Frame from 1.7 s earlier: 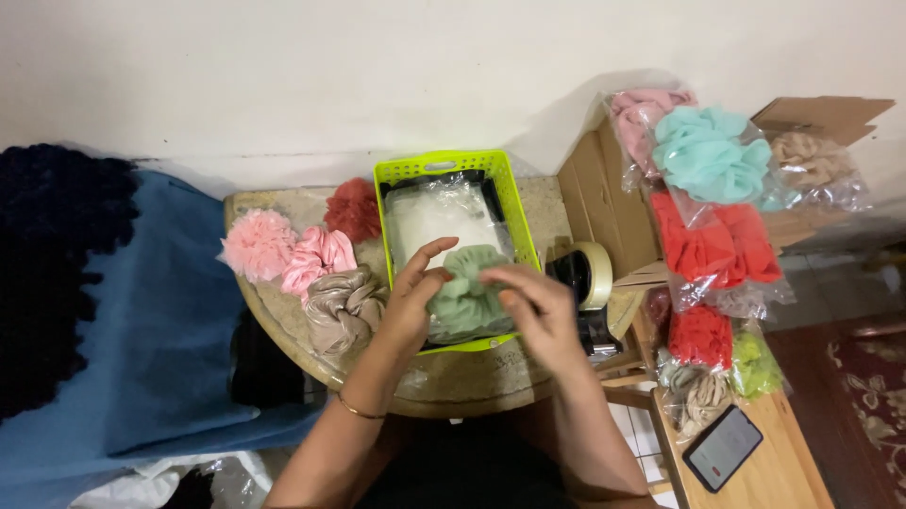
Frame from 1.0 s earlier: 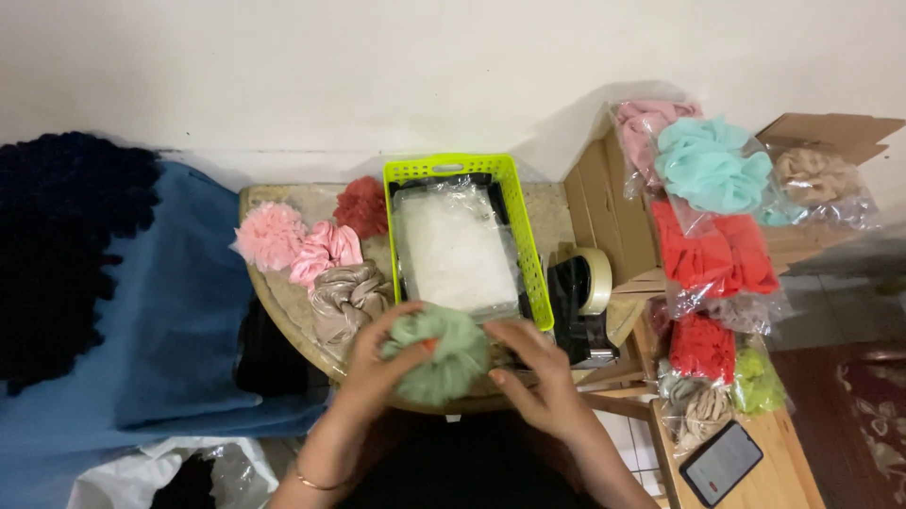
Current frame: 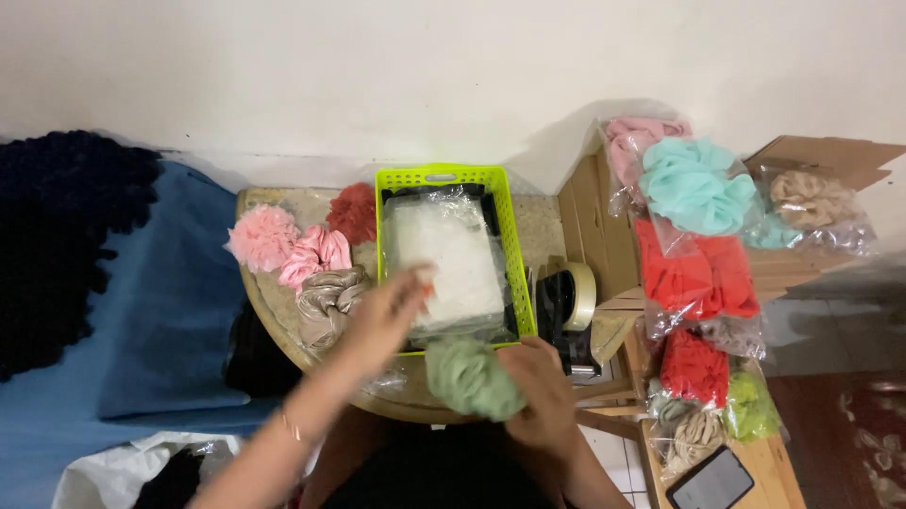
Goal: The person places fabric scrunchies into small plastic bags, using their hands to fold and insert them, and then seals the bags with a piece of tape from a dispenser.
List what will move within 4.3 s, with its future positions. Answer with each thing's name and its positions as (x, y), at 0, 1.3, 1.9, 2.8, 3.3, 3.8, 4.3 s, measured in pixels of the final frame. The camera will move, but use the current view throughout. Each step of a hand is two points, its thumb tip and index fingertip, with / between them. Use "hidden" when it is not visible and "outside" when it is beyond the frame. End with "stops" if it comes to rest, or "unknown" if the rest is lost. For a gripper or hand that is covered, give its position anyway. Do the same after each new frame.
sage green scrunchie: (473, 378) (508, 373) (481, 374) (496, 362) (496, 283) (493, 263) (458, 319)
small clear plastic bag: (446, 262) (426, 188) (461, 243) (397, 204) (423, 235) (387, 248) (351, 188)
left hand: (427, 289)/(438, 267) (393, 155)/(395, 164) (439, 185)/(436, 193) (334, 124)/(343, 134) (374, 163)/(380, 172) (324, 160)/(334, 169) (314, 154)/(320, 167)
right hand: (502, 393)/(501, 365) (528, 376)/(526, 335) (516, 379)/(479, 336) (524, 353)/(475, 306) (518, 274)/(485, 230) (503, 253)/(497, 230) (480, 314)/(442, 254)

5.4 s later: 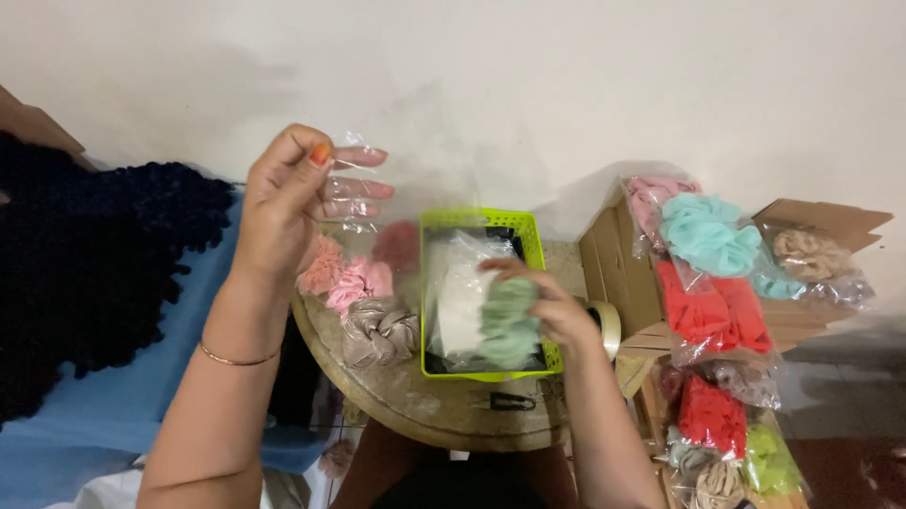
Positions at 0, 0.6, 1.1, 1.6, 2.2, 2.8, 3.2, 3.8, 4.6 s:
sage green scrunchie: (510, 321) (523, 316) (499, 343) (562, 400) (557, 391) (577, 419) (585, 327) (581, 323) (566, 328)
small clear plastic bag: (403, 177) (405, 260) (452, 304) (426, 348) (510, 319) (502, 308) (505, 310) stops
left hand: (321, 149)/(329, 157) (331, 217)/(403, 217) (444, 295)/(443, 271) (497, 309)/(483, 299) (531, 344)/(514, 328) (500, 288)/(488, 306) (529, 311)/(524, 313) (543, 334)/(538, 336) (551, 332)/(548, 338)
right hand: (521, 316)/(493, 284) (538, 320)/(509, 275) (505, 340)/(481, 287) (589, 394)/(556, 342) (577, 382)/(544, 352) (599, 412)/(575, 373) (590, 332)/(626, 318) (588, 334)/(611, 336) (574, 335)/(585, 315)

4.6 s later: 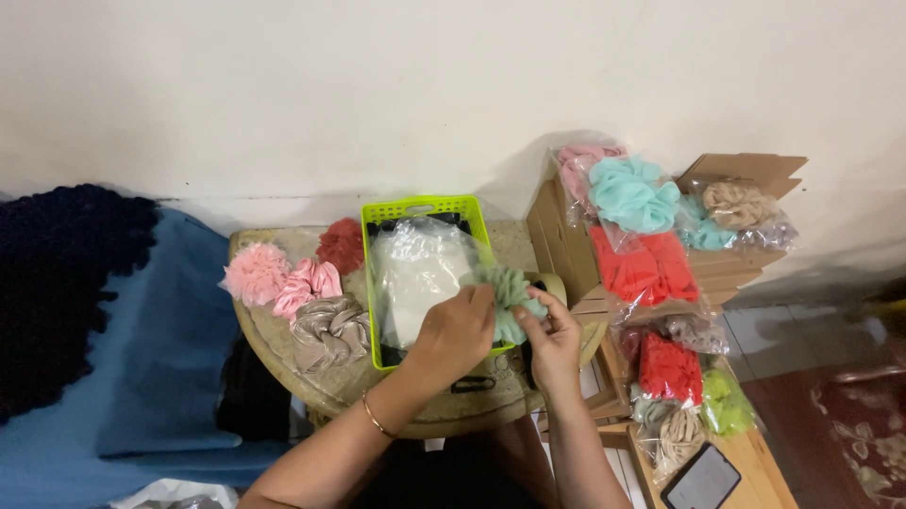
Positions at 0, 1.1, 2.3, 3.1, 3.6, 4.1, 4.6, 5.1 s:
sage green scrunchie: (510, 303) (451, 291) (430, 287) (407, 276) (446, 329) (424, 341) (403, 372) (404, 382)
small clear plastic bag: (453, 290) (445, 294) (433, 295) (421, 276) (439, 313) (425, 325) (410, 368) (414, 377)
left hand: (491, 308)/(489, 313) (402, 304)/(401, 262) (419, 288)/(420, 281) (386, 285)/(404, 283) (404, 338)/(365, 242) (429, 327)/(425, 289) (403, 329)/(419, 298) (404, 340)/(429, 312)
right hand: (518, 308)/(527, 287) (475, 320)/(496, 275) (466, 329)/(475, 271) (449, 286)/(449, 264) (479, 270)/(459, 269) (487, 273)/(494, 228) (462, 299)/(458, 296) (506, 284)/(496, 251)

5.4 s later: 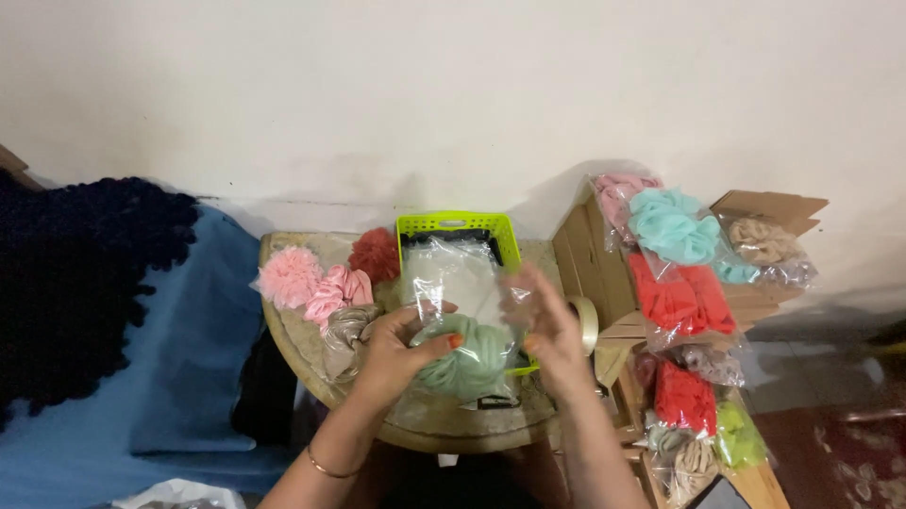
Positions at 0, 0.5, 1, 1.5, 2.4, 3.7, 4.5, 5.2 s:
sage green scrunchie: (463, 356) (461, 376) (474, 438) (481, 485) (491, 472) (466, 403) (474, 398) (485, 391)
small clear plastic bag: (464, 336) (461, 370) (474, 430) (481, 483) (491, 467) (466, 404) (473, 395) (488, 383)
piece of clear tape: hidden hidden hidden hidden hidden hidden (593, 399) (597, 424)
left hand: (464, 344)/(453, 306) (458, 330)/(455, 318) (473, 395)/(470, 380) (459, 448)/(463, 440) (468, 471)/(475, 437) (449, 405)/(443, 369) (461, 404)/(451, 361) (468, 393)/(459, 352)
right hand: (525, 334)/(523, 259) (486, 348)/(491, 315) (494, 394)/(498, 381) (514, 440)/(500, 441) (547, 443)/(531, 461) (602, 380)/(592, 383) (590, 409)/(595, 413) (606, 422)/(609, 422)

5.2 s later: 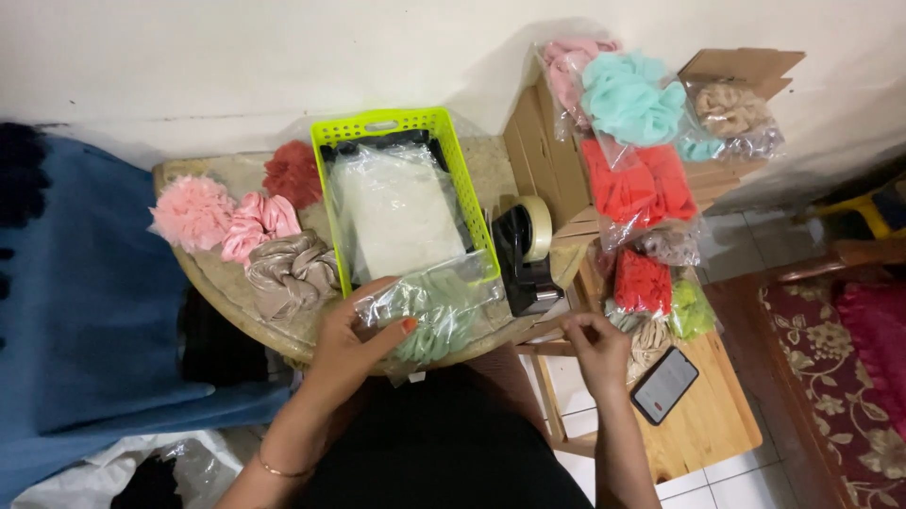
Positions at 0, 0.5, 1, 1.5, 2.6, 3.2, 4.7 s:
sage green scrunchie: (429, 315) (443, 301) (439, 292) (433, 289) (467, 351) (728, 363) hidden
small clear plastic bag: (432, 307) (442, 294) (443, 286) (433, 284) (465, 347) (739, 366) hidden
piece of clear tape: (555, 325) (477, 329) (456, 309) (441, 302) hidden hidden hidden
left hand: (409, 321)/(396, 277) (424, 314)/(412, 272) (433, 317)/(415, 270) (420, 314)/(399, 267) (448, 358)/(434, 291) (418, 351)/(428, 312) (339, 337)/(340, 309)
right hand: (564, 322)/(567, 322) (479, 340)/(482, 302) (467, 306)/(477, 286) (459, 304)/(486, 272) (493, 362)/(499, 319) (740, 384)/(748, 383) (674, 365)/(662, 343)

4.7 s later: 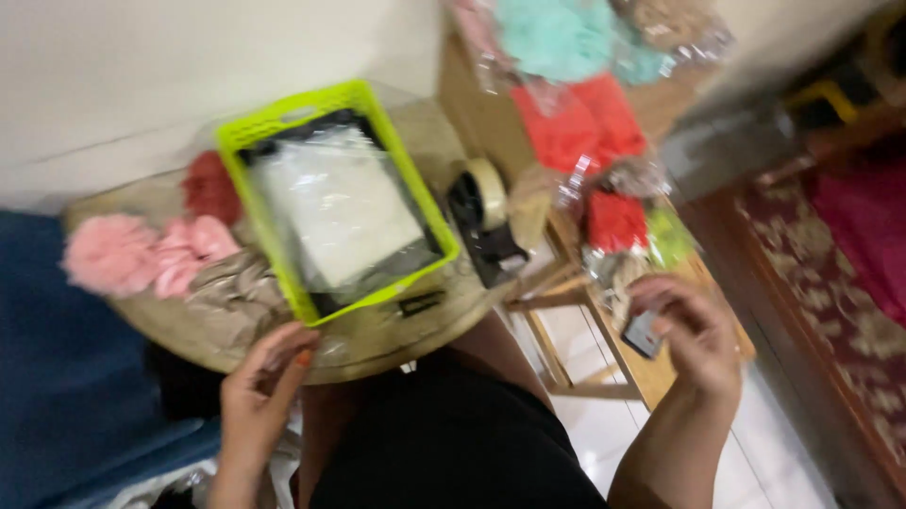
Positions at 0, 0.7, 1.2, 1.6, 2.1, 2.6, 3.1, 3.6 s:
beige satin scrunchie: (238, 298) (238, 298) (238, 298) (238, 298) (238, 298) (240, 298) (202, 329) (301, 323)
black thread snips: (419, 303) (419, 303) (419, 303) (412, 310) (412, 311) (432, 303) (442, 317) (369, 291)
left hand: (306, 359)/(301, 328) (234, 378)/(221, 350) (227, 379)/(212, 351) (225, 385)/(213, 360) (165, 330)/(139, 310) (228, 302)/(183, 283) (197, 336)/(180, 335) (319, 362)/(301, 367)
right hand: (654, 319)/(639, 297) (404, 311)/(389, 299) (415, 323)/(403, 315) (407, 320)/(394, 306) (407, 322)/(392, 315) (419, 312)/(413, 308) (429, 325)/(421, 329) (321, 337)/(321, 293)

